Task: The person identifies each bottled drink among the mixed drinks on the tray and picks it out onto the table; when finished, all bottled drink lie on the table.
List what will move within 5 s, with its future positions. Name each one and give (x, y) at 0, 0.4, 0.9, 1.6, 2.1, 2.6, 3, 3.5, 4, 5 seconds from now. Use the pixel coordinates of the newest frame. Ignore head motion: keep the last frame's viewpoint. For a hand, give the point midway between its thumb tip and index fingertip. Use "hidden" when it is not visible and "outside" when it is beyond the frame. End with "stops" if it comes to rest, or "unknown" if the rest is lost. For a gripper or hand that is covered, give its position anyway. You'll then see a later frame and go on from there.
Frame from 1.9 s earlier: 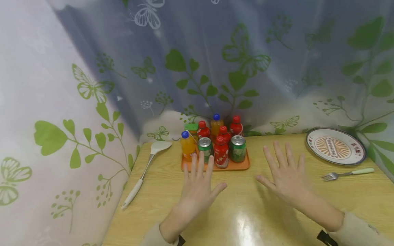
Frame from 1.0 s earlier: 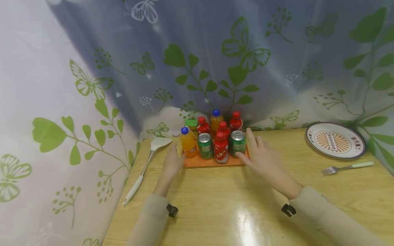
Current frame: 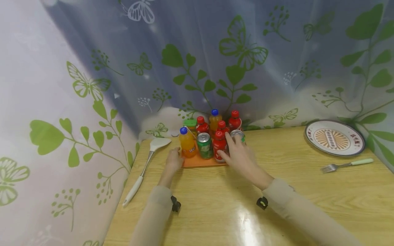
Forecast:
red drink bottle: (219, 146) (219, 146) (217, 146) (218, 145) (220, 142) (225, 139) (238, 131) (253, 124) (259, 120) (259, 119)
right hand: (221, 141) (219, 141) (217, 142) (217, 141) (219, 138) (226, 133) (238, 124) (253, 117) (258, 114) (258, 114)

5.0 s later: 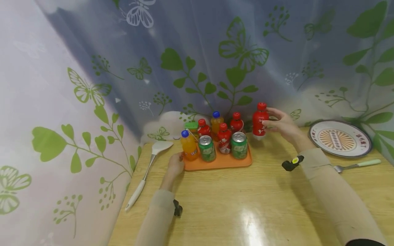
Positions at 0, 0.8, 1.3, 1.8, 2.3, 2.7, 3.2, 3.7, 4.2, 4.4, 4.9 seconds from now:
red drink bottle: (225, 139) (225, 139) (225, 139) (225, 139) (225, 139) (225, 139) (225, 139) (225, 139) (214, 139) (214, 138) (209, 130)
right hand: (260, 115) (263, 119) (264, 120) (267, 119) (246, 121) (231, 126) (224, 131) (223, 134) (221, 134) (221, 133) (219, 126)

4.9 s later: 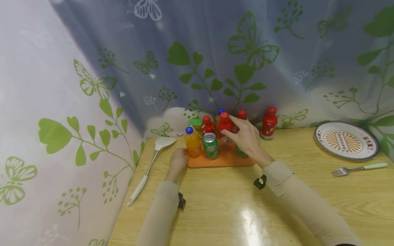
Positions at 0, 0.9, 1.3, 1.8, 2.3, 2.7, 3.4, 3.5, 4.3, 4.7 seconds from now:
red drink bottle: (225, 128) (229, 124) (233, 122) (240, 120) (247, 119) (256, 119) (275, 121) (278, 120) (287, 121) (288, 121)
right hand: (224, 124) (229, 118) (235, 116) (242, 114) (250, 113) (258, 113) (276, 113) (278, 114) (284, 115) (284, 116)

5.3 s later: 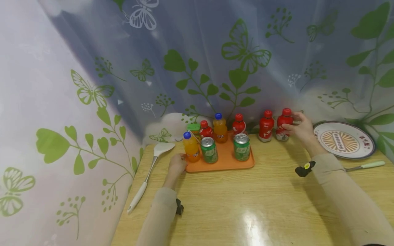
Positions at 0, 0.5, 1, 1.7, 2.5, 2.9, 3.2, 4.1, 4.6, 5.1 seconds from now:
red drink bottle: (239, 126) (239, 126) (239, 126) (239, 126) (239, 126) (239, 126) (239, 126) (243, 117) stops
right hand: (280, 119) (283, 118) (282, 117) (247, 118) (238, 123) (237, 123) (237, 123) (242, 112) (242, 108) (245, 109)

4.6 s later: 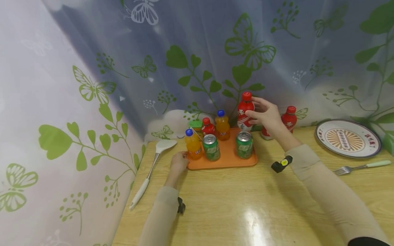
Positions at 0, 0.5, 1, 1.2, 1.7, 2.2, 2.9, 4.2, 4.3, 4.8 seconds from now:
red drink bottle: (246, 113) (247, 115) (253, 115) (257, 115) (265, 119) (267, 124) (266, 134) stops
right hand: (245, 105) (248, 107) (254, 107) (258, 107) (265, 109) (265, 119) (264, 127) (265, 130) (265, 130) (259, 125)

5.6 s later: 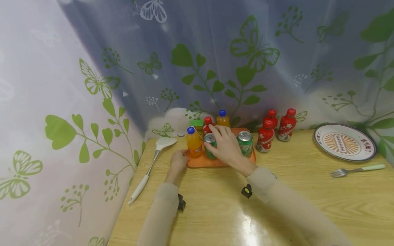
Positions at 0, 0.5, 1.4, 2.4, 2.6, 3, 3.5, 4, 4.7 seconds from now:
orange soda bottle with blue cap: (194, 143) (194, 143) (193, 142) (187, 138) (188, 138) (192, 134) (200, 131) (209, 133) (225, 134)
right hand: (207, 134) (196, 134) (192, 135) (186, 130) (186, 129) (190, 126) (199, 121) (209, 121) (226, 122)

